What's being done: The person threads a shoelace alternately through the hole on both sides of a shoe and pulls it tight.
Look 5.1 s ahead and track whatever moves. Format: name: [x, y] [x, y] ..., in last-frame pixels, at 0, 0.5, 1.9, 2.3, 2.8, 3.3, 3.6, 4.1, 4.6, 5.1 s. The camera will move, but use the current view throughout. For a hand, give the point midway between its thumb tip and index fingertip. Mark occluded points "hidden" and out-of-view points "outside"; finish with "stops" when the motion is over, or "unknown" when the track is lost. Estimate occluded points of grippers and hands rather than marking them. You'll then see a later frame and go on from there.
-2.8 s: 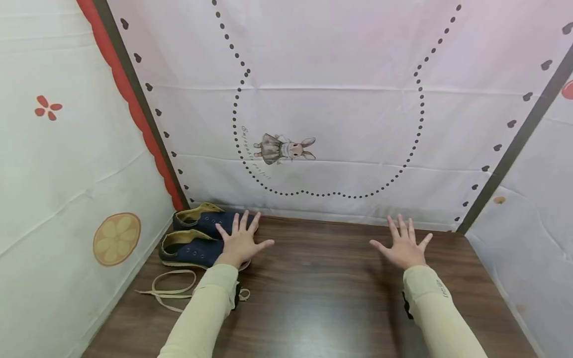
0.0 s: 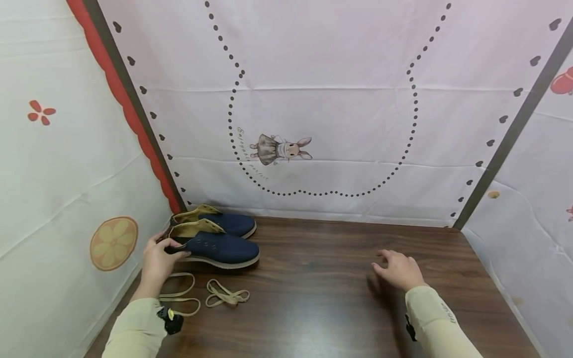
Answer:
navy blue shoe: [213, 247] [239, 248] [313, 257] [316, 257] [322, 268] [322, 265] [323, 264] [322, 262] stops
left hand: [175, 250] [203, 249] [282, 256] [290, 257] [286, 256] [288, 258] [290, 257] [278, 252] unknown
right hand: [362, 258] [360, 259] [325, 264] [328, 265] [332, 271] [334, 269] stops

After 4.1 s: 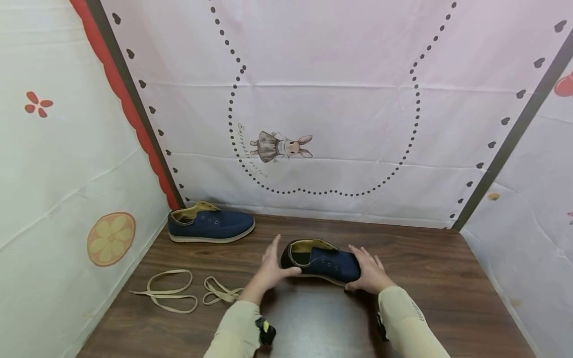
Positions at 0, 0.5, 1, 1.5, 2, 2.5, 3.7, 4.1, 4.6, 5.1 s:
beige shoelace: [223, 293] [223, 293] [223, 297] [231, 300] [256, 307] [257, 307] [259, 305] [261, 305] [266, 300] [309, 301]
right hand: [336, 263] [338, 265] [333, 266] [310, 258] [313, 260] [322, 260] [319, 260] [318, 261] [319, 262] [320, 257]

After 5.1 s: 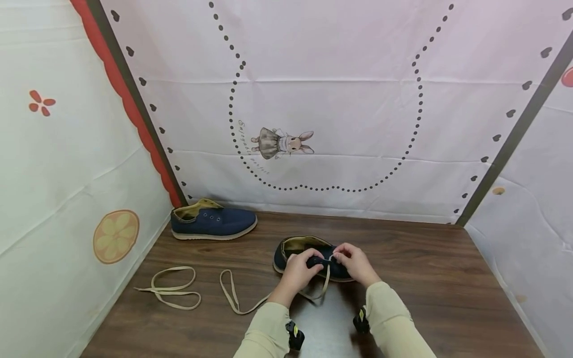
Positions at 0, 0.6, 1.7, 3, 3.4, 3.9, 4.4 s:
beige shoelace: [312, 297] [314, 298] [323, 281] stops
right hand: [322, 253] [317, 261] [317, 263] [316, 253] [314, 235] [316, 262] [314, 256]

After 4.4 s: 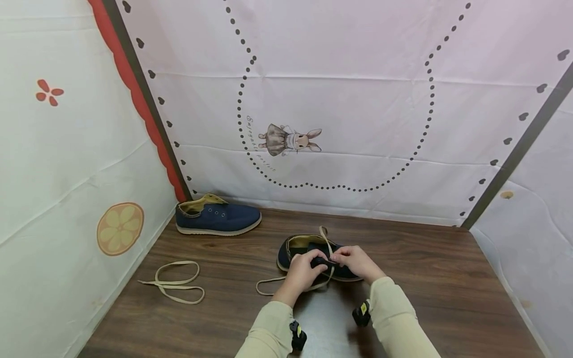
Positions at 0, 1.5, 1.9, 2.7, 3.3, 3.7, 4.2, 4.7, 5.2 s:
left hand: [315, 262] [316, 261] [314, 249] [308, 243] [307, 239] [307, 240] [307, 243] stops
right hand: [319, 255] [325, 222] [315, 264] [323, 246] [320, 252] [320, 252] [322, 247] [320, 242] [324, 228]

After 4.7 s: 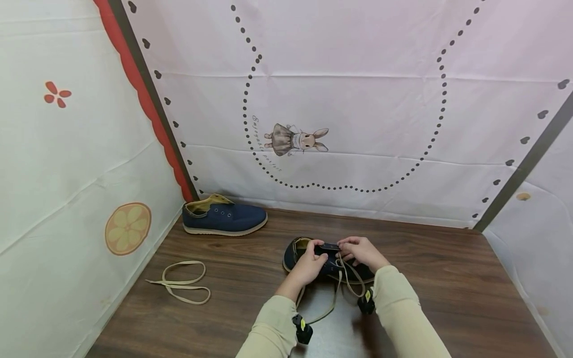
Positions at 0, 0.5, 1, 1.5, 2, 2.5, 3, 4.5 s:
beige shoelace: [341, 275] [341, 272] [341, 268] [340, 269] [340, 269] [339, 272] [339, 268] [339, 263]
right hand: [327, 244] [331, 229] [335, 212] [340, 201] [334, 211] [326, 240] [330, 222] [350, 202]

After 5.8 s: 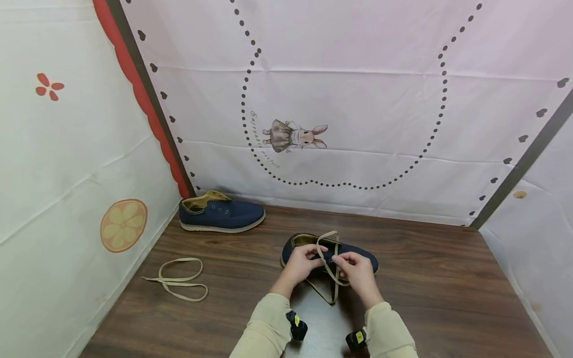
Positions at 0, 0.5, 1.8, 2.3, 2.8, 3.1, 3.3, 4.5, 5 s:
beige shoelace: [331, 272] [331, 275] [325, 273] [327, 272] [326, 270] [325, 269] [325, 269] [331, 260] [331, 260]
left hand: [315, 254] [315, 255] [315, 258] [315, 258] [311, 250] [307, 244] [304, 237] [263, 213] [253, 210]
right hand: [322, 257] [322, 260] [318, 265] [332, 254] [332, 259] stops

